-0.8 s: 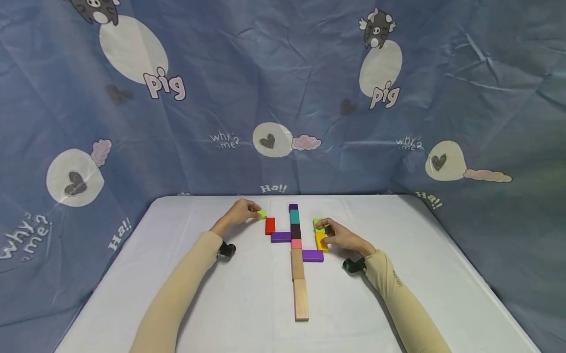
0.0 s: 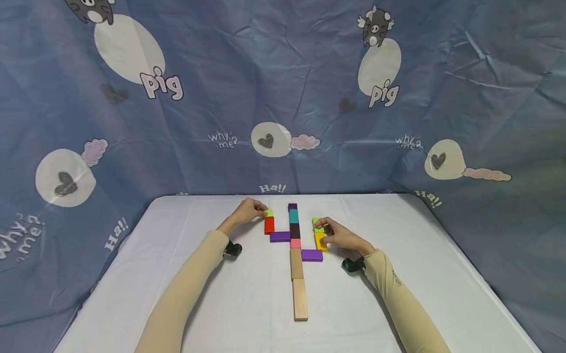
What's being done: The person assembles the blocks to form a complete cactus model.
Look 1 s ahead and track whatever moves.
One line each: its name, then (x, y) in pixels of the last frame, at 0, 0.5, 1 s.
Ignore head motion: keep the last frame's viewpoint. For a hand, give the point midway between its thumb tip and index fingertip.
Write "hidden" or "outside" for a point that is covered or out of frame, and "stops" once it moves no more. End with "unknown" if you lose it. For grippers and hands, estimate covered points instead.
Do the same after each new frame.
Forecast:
left hand: (262, 212) (263, 206) (279, 207)

